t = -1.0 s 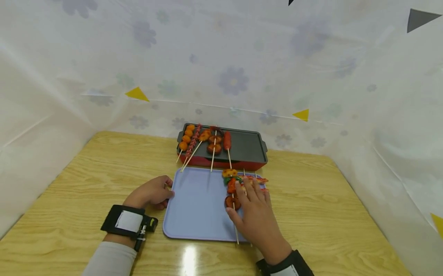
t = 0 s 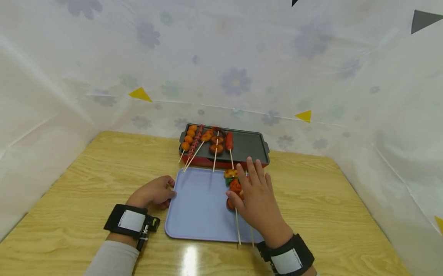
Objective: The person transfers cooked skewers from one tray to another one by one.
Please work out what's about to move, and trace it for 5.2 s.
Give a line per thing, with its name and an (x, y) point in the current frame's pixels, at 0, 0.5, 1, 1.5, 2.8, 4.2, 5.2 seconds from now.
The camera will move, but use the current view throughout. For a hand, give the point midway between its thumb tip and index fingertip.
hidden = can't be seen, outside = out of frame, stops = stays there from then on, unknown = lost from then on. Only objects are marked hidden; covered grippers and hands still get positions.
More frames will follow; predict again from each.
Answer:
red sausage skewer: (229, 143) (229, 143) (229, 143) (229, 143) (232, 147) (239, 140) (234, 145)
right hand: (236, 180) (235, 165) (236, 156) (233, 152) (237, 169) (240, 169) (235, 177)

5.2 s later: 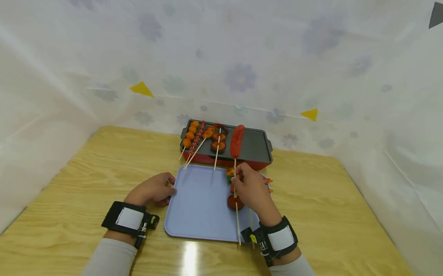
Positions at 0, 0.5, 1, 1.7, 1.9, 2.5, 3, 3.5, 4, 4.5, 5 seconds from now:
red sausage skewer: (236, 143) (233, 151) (233, 160) (226, 174) (225, 175) (225, 177) stops
right hand: (236, 176) (234, 184) (235, 194) (233, 205) (233, 205) (232, 206) (231, 206) (229, 206) (225, 201) (222, 182) (237, 174)

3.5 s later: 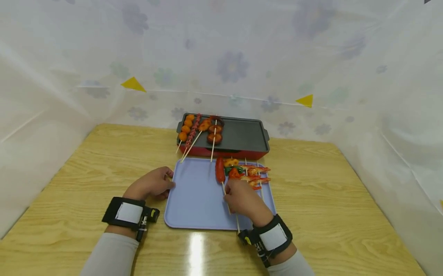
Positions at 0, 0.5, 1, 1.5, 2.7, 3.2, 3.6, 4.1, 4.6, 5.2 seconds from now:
left hand: (176, 183) (176, 182) (176, 183) (176, 183) (175, 183) (175, 182) (176, 182) (172, 173) (190, 143) (206, 153)
right hand: (227, 197) (223, 193) (219, 174) (234, 165) (272, 183) stops

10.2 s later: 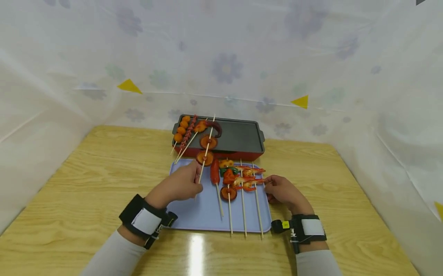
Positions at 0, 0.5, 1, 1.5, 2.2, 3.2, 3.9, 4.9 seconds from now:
brown mushroom skewer: (208, 143) (198, 152) (200, 163) (200, 168) (204, 173) (201, 177) stops
left hand: (201, 183) (192, 195) (194, 203) (194, 207) (198, 212) (195, 214) (195, 211) (198, 188)

